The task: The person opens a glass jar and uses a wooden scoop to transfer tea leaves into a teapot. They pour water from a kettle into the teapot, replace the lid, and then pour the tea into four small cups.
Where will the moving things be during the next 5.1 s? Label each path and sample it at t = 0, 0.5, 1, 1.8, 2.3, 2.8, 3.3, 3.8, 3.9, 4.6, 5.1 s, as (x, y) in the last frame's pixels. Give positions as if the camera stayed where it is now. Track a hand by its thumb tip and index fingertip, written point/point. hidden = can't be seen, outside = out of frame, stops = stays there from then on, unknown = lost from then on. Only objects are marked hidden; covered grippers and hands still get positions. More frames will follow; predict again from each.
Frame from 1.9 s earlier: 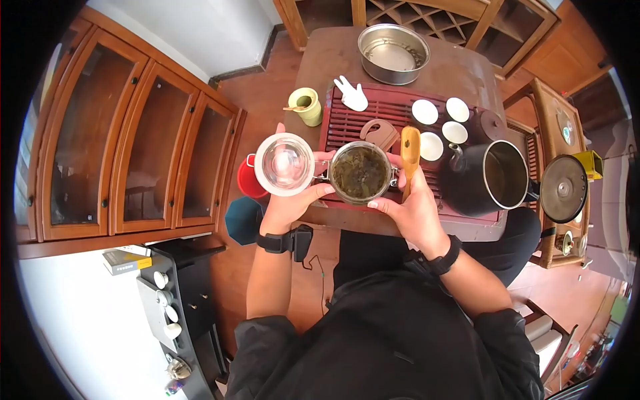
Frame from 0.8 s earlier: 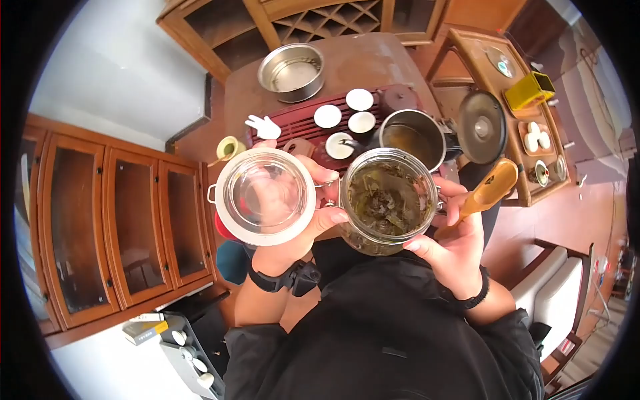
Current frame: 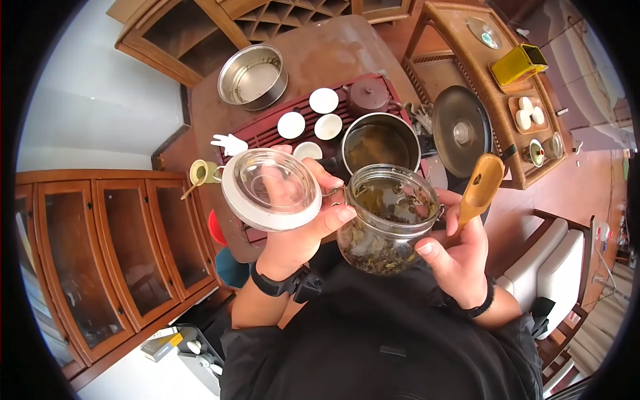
glass jar with hinged lid: (386, 220) (387, 214) (388, 205) (394, 194) (389, 191) (387, 190) (382, 190) (381, 186) stops
wooden tea scoop: (480, 190) (474, 197) (469, 193) (461, 189) (461, 187) (469, 162) (468, 151) (466, 144) (466, 144) (460, 143) (459, 140)
left hand: (351, 215)/(293, 140) (348, 200)/(287, 130) (346, 187)/(293, 122) (348, 175)/(309, 116) (345, 165)/(312, 116) (344, 148)/(330, 123) (343, 142)/(332, 126) (347, 138)/(337, 125) (348, 133)/(342, 124) (349, 127)/(342, 117) (349, 126)/(328, 114)
right hand: (414, 246)/(434, 194) (404, 283)/(441, 222) (403, 286)/(434, 178) (404, 279)/(443, 184) (399, 273)/(439, 188) (401, 269)/(435, 166) (400, 264)/(436, 160) (401, 252)/(434, 158) (403, 251)/(435, 159) (403, 248)/(434, 162) (405, 244)/(433, 161)

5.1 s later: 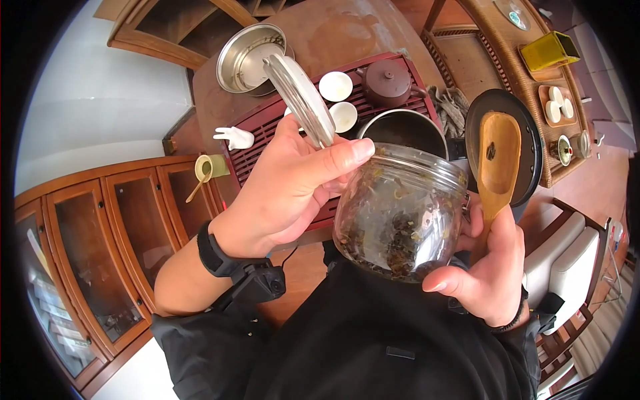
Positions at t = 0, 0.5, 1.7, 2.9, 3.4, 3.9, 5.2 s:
glass jar with hinged lid: (399, 214) (401, 212) (400, 211) (367, 244) (267, 274) (253, 250) (241, 233)
wooden tea scoop: (498, 165) (496, 162) (491, 159) (456, 236) (278, 283) (280, 217) (250, 197)
left hand: (363, 143)/(337, 119) (365, 143)/(340, 124) (367, 144)/(345, 128) (310, 247)/(238, 137) (225, 299)/(175, 246) (242, 274)/(189, 249) (239, 254)/(198, 237)
right hand: (419, 294)/(462, 178) (422, 291)/(461, 182) (428, 290)/(461, 185) (388, 324)/(431, 230) (324, 301)/(321, 267) (294, 240)/(279, 220) (268, 218)/(260, 213)

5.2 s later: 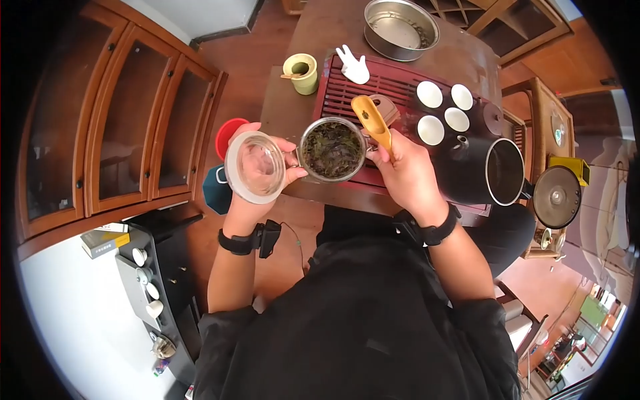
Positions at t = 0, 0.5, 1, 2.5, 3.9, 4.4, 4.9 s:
glass jar with hinged lid: (332, 150) (334, 148) (342, 146) (354, 142) (359, 145) stops
wooden tea scoop: (372, 123) (390, 114) (405, 113) (411, 113) (423, 120) (413, 120) (397, 149)
left hand: (304, 173)/(265, 124) (325, 203)/(290, 103) (355, 181)/(349, 104) (364, 149)/(368, 134) (370, 150)/(371, 140) (370, 150)/(371, 138) (368, 149)/(368, 135)
right hand: (373, 153)/(372, 143) (373, 159)/(376, 128) (382, 156)/(383, 126) (377, 149)/(382, 131) (392, 142)/(390, 143) (385, 146)/(379, 141) (388, 175)/(383, 153)

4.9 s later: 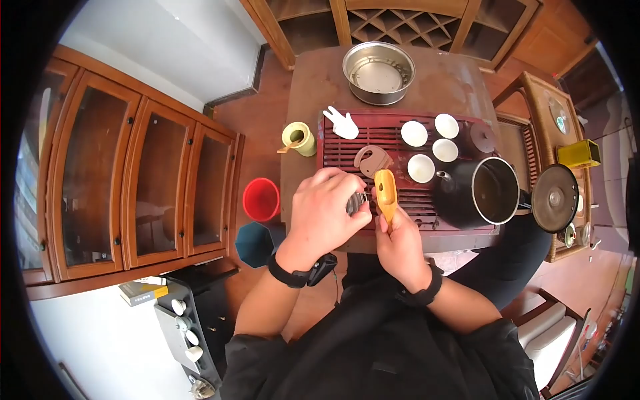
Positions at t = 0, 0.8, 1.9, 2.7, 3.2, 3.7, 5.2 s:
glass jar with hinged lid: (351, 201) (351, 210) (364, 205) (355, 207) (355, 202) (359, 188) (352, 198)
wooden tea scoop: (386, 196) (552, 294) (543, 158) (615, 179) (556, 68) (520, 63) (441, 55)
black gooseneck kettle: (477, 192) (477, 192) (478, 191) (552, 188) (504, 64) (472, 65) (468, 61)
small white teacup: (446, 126) (446, 126) (446, 126) (446, 126) (446, 126) (446, 126) (445, 95)
left hand: (358, 203)/(354, 192) (362, 208)/(356, 193) (365, 203)/(368, 187) (364, 206)/(360, 191) (363, 204)/(361, 187) (364, 202)/(364, 183) (361, 199)/(355, 184)
right hand: (383, 221)/(374, 202) (479, 302)/(501, 306) (519, 200)/(523, 188) (602, 191)/(594, 187) (533, 67)/(542, 83) (499, 64)/(508, 76) (443, 99)/(457, 89)

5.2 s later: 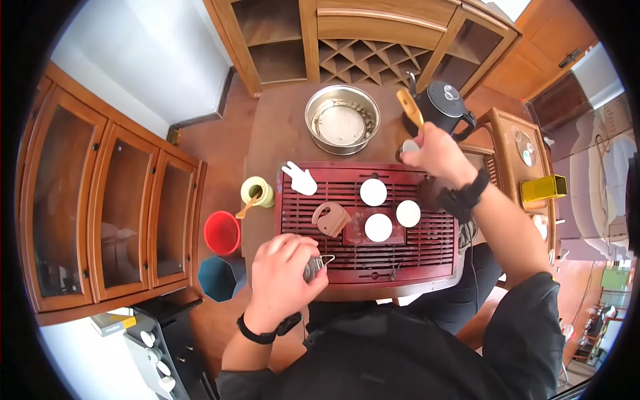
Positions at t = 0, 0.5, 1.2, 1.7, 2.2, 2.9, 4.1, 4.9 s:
glass jar with hinged lid: (309, 268) (311, 263) (309, 266) (310, 267) (309, 255) (312, 262) (314, 254) (314, 260)
wooden tea scoop: (410, 108) (390, 111) (371, 143) (360, 144) (389, 97) (409, 94) (399, 126) (360, 200)
small white teacup: (409, 151) (393, 147) stops
small white teacup: (373, 192) (373, 192) (374, 192) (381, 172) (394, 123) stops
small white teacup: (408, 213) (408, 213) (408, 213) (408, 213) (408, 213) (408, 213) (415, 144) (411, 139)
right hand: (406, 157)/(422, 144) (386, 148)/(402, 136) (383, 185)/(400, 176) (383, 190)/(390, 167) (390, 131)/(402, 121) (414, 143)/(428, 131) (422, 153)/(421, 141) (395, 227)/(392, 202)

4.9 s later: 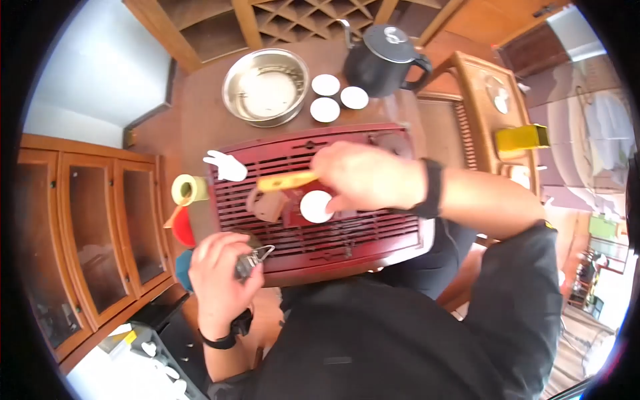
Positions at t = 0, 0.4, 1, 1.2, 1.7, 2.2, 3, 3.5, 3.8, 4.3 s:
wooden tea scoop: (286, 181) (277, 196) (344, 73) (340, 78) (340, 86) (340, 88) (347, 75) (355, 73) (354, 73) (353, 78)
small white teacup: (316, 206) (311, 205) (359, 105) (354, 107) (355, 106) (354, 108) (351, 113) stops
right hand: (333, 206)/(325, 177) (327, 218)/(318, 193) (361, 118)/(375, 104) (358, 119)/(370, 107) (358, 121)/(371, 105) (357, 122)/(374, 106) (366, 99)/(378, 94) (371, 104)/(386, 101) (367, 104)/(381, 100) (372, 104)/(384, 102)

